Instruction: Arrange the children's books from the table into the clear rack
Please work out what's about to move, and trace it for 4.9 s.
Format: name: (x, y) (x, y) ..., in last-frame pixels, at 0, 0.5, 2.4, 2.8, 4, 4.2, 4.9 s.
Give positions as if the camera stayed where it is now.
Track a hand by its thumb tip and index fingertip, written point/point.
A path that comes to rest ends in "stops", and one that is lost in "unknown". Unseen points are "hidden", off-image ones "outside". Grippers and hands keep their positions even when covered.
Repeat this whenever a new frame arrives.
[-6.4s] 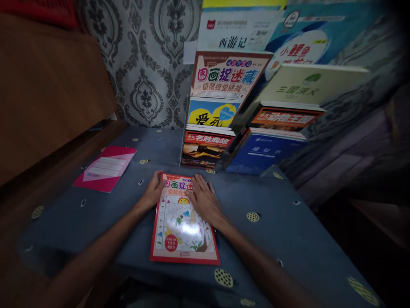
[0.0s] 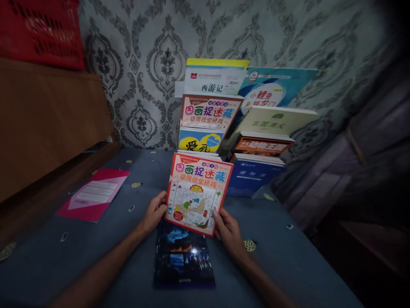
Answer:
red-bordered hidden-picture book: (196, 195) (193, 200) hidden hidden (326, 56) (319, 62) (299, 77)
left hand: (169, 208)/(175, 200) (168, 195)/(176, 196) unknown
right hand: (212, 211)/(203, 203) (210, 211)/(202, 209) (322, 70)/(288, 70) outside (304, 90)/(302, 82) (301, 93)/(297, 87) (283, 105)/(278, 104)

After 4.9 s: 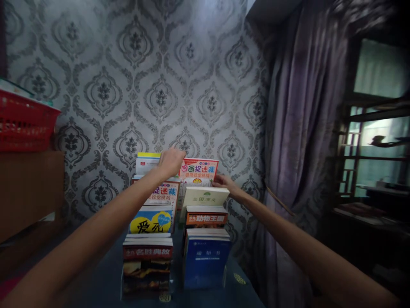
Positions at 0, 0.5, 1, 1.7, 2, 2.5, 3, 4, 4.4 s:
left hand: (181, 158)/(181, 161) (177, 152)/(178, 154) (176, 155)/(173, 159) (149, 149)/(144, 155) (142, 153)/(141, 160) (142, 165)/(146, 165) (142, 166)/(145, 165) (139, 168)/(140, 170) (136, 158)/(138, 152)
right hand: (209, 183)/(208, 180) (211, 179)/(206, 178) (210, 180)/(207, 177) (212, 155)/(210, 154) (183, 155)/(181, 158) (179, 155)/(180, 162) (166, 158)/(163, 159) (185, 160)/(183, 160) (192, 158)/(190, 153)

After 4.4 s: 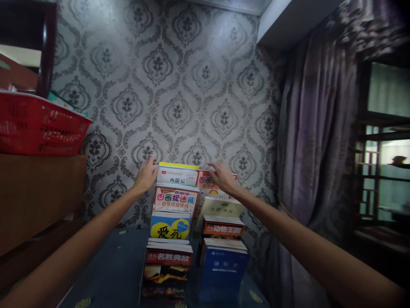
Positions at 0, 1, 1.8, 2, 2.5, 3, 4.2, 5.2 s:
red-bordered hidden-picture book: (211, 188) (222, 189) (229, 190) (226, 191) (226, 191) (224, 190) (207, 180) hidden
teal carp storybook: hidden hidden hidden hidden hidden hidden (235, 173) (212, 188)
left hand: (159, 167)/(161, 162) (202, 171)/(201, 175) (206, 174)/(207, 176) (207, 175)/(208, 175) (208, 177)/(208, 175) (209, 175)/(206, 177) (202, 172)/(203, 174) (205, 176)/(203, 175)
right hand: (209, 170)/(206, 165) (229, 169)/(224, 171) unknown

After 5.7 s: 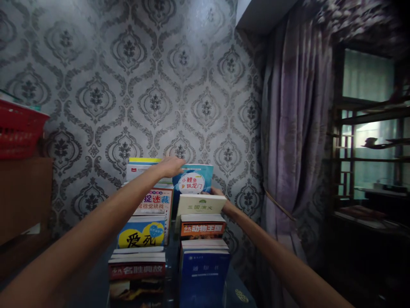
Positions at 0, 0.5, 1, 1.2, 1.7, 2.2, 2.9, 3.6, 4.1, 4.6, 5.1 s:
left hand: (182, 171)/(182, 168) (178, 174)/(184, 168) (171, 176)/(176, 161) (160, 184)/(166, 172) (53, 295)/(65, 282) outside outside outside outside outside outside
right hand: (201, 193)/(204, 190) (205, 198)/(207, 193) (206, 199)/(207, 195) (212, 202)/(213, 200) (229, 251)/(236, 270) outside outside outside outside outside outside

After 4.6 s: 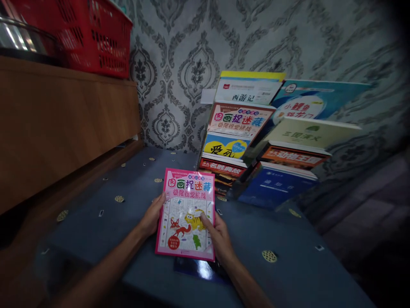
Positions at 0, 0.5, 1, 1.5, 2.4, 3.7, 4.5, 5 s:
pink hidden-picture book with fox and tiger: (187, 214) (188, 215) (196, 210) (204, 212) hidden (321, 210) (181, 231) (183, 235)
left hand: (168, 192)/(177, 194) (167, 191)/(179, 197) (184, 233)/(194, 213) (175, 198)/(178, 196) (325, 36)/(307, 44) (233, 173)/(223, 169) (164, 219)/(163, 207) (192, 225)/(193, 211)
right hand: (202, 214)/(198, 206) (201, 215)/(199, 206) (210, 210)/(207, 202) (219, 216)/(207, 201) (357, 100)/(352, 80) (282, 248)/(263, 224) (206, 266)/(188, 239) (209, 267)/(189, 237)

